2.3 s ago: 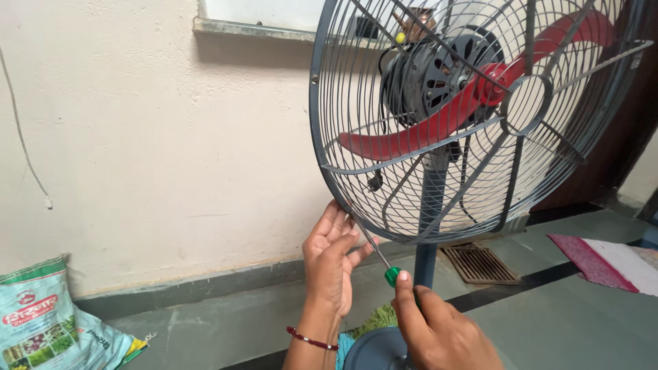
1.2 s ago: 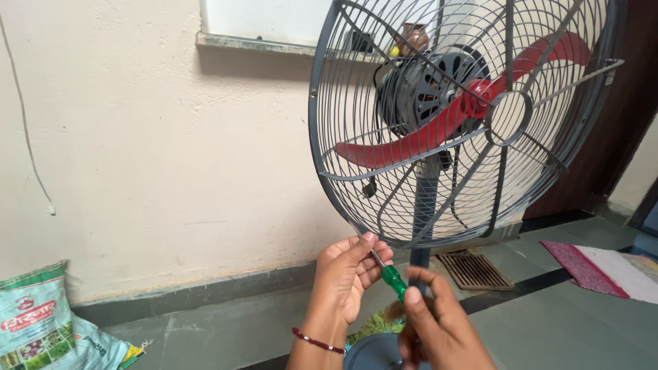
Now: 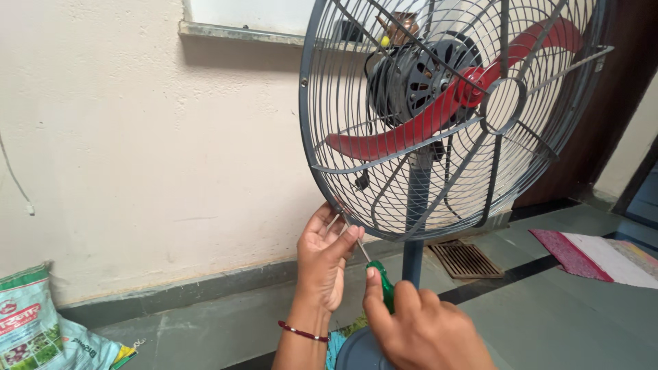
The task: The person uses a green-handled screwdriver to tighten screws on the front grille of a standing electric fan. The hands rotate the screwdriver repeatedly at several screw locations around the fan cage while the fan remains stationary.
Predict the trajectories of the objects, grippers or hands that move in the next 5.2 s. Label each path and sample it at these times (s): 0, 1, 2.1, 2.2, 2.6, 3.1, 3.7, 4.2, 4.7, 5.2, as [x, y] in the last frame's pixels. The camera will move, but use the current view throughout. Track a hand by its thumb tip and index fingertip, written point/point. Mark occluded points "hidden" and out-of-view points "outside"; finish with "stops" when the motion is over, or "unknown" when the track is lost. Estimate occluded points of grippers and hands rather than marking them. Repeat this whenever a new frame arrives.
green-handled screwdriver: [377, 271] [389, 265] [390, 273] [387, 269] [391, 267] [399, 263] [405, 254] [400, 254] [393, 259] [399, 253]
left hand: [357, 228]/[341, 199] [317, 218]/[336, 199] [360, 227]/[339, 200] [358, 226]/[340, 200] [358, 226]/[341, 200] [350, 225]/[336, 202] [324, 215]/[335, 201] [320, 215]/[335, 202] stops
right hand: [393, 309]/[376, 270] [409, 305]/[393, 263] [409, 301]/[414, 284] [395, 296]/[405, 278] [405, 308]/[389, 278] [415, 295]/[421, 274] [430, 279]/[435, 258] [430, 290]/[445, 267] [420, 301]/[424, 278] [432, 286]/[450, 269]

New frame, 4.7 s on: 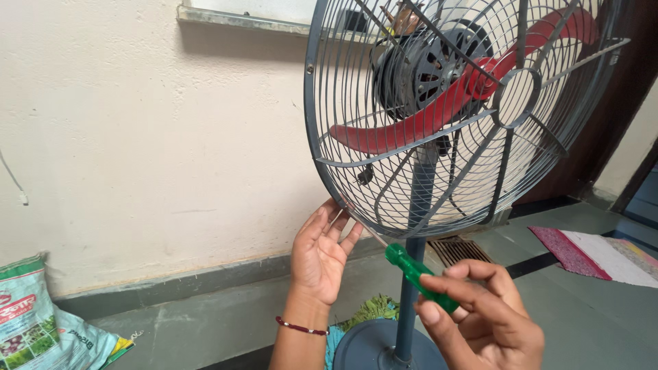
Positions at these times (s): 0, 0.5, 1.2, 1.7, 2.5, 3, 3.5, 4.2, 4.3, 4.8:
green-handled screwdriver: [400, 257] [406, 250] [408, 249] [410, 250] [411, 248] [407, 247] [415, 244] [406, 252] stops
left hand: [323, 210]/[339, 197] [321, 211]/[339, 199] [320, 211]/[338, 199] [322, 214]/[339, 201] [320, 211]/[339, 199] [332, 213]/[341, 199] [344, 214]/[345, 199] [359, 216]/[343, 197] stops
right hand: [428, 300]/[432, 277] [441, 286]/[459, 268] [446, 290]/[457, 263] [455, 293]/[471, 266] [449, 291]/[469, 268] [454, 291]/[462, 272] [450, 290]/[454, 278] [450, 289]/[478, 285] [452, 287]/[474, 282] [447, 295]/[465, 280]

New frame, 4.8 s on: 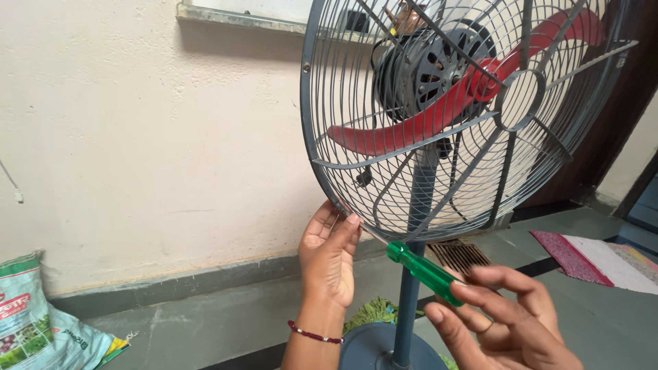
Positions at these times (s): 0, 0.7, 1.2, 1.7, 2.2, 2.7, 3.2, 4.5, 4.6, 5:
green-handled screwdriver: [402, 255] [406, 259] [409, 257] [400, 260] [406, 260] [403, 259] [406, 260] [393, 270] stops
right hand: [446, 300]/[464, 286] [442, 303]/[446, 294] [445, 289]/[458, 276] [433, 303]/[441, 286] [438, 299]/[455, 276] [434, 303]/[448, 290] [436, 301]/[457, 285] [408, 318]/[439, 297] [411, 317]/[442, 300] [410, 318]/[449, 306]

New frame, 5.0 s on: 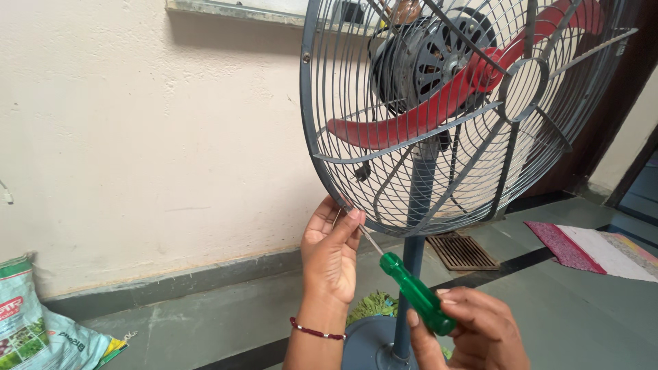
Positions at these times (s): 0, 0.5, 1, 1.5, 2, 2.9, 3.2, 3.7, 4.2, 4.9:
green-handled screwdriver: [394, 266] [392, 267] [377, 277] [402, 273] [393, 273] [387, 273] [390, 274] [397, 269] [398, 264] [385, 272]
right hand: [413, 315]/[453, 302] [408, 313]/[432, 306] [385, 344]/[395, 318] [408, 305]/[446, 305] [403, 310]/[437, 299] [394, 335]/[400, 321] [401, 317]/[418, 304] [412, 311]/[445, 292] [425, 306]/[442, 293] [394, 321]/[405, 306]

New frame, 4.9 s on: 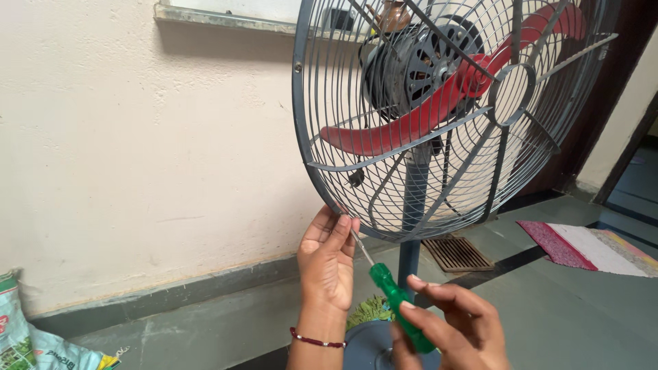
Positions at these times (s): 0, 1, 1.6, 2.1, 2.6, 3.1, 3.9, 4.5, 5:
green-handled screwdriver: [383, 277] [399, 270] [394, 268] [395, 265] [397, 263] [402, 264] [398, 264] [398, 265] [402, 268]
right hand: [394, 326]/[404, 311] [421, 307]/[448, 295] [410, 313]/[428, 302] [417, 306]/[433, 294] [423, 307]/[442, 285] [430, 302]/[437, 288] [433, 302]/[449, 285] [421, 307]/[437, 280] [428, 306]/[434, 297]

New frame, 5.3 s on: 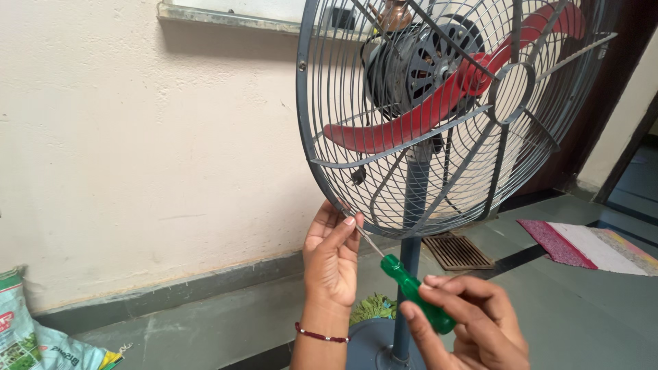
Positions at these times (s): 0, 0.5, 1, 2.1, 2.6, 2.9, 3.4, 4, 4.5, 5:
green-handled screwdriver: [394, 267] [399, 285] [421, 319] [363, 246] [360, 243] [361, 246] [360, 247] [361, 246] [329, 280] [330, 280]
left hand: [351, 220]/[339, 199] [350, 220]/[339, 201] [339, 217]/[340, 202] [342, 207]/[347, 215] [334, 206]/[340, 210] [339, 211]/[339, 202] [337, 208]/[340, 202] [340, 215]/[344, 215] [341, 212]/[343, 210] [338, 207]/[342, 208]
right hand: [410, 305]/[424, 289] [433, 307]/[442, 291] [433, 257]/[430, 249] [346, 216]/[347, 218] [346, 213]/[347, 217] [347, 214]/[348, 218] [346, 215]/[348, 218] [345, 215]/[347, 218] [345, 214]/[347, 221] [351, 215]/[354, 228]

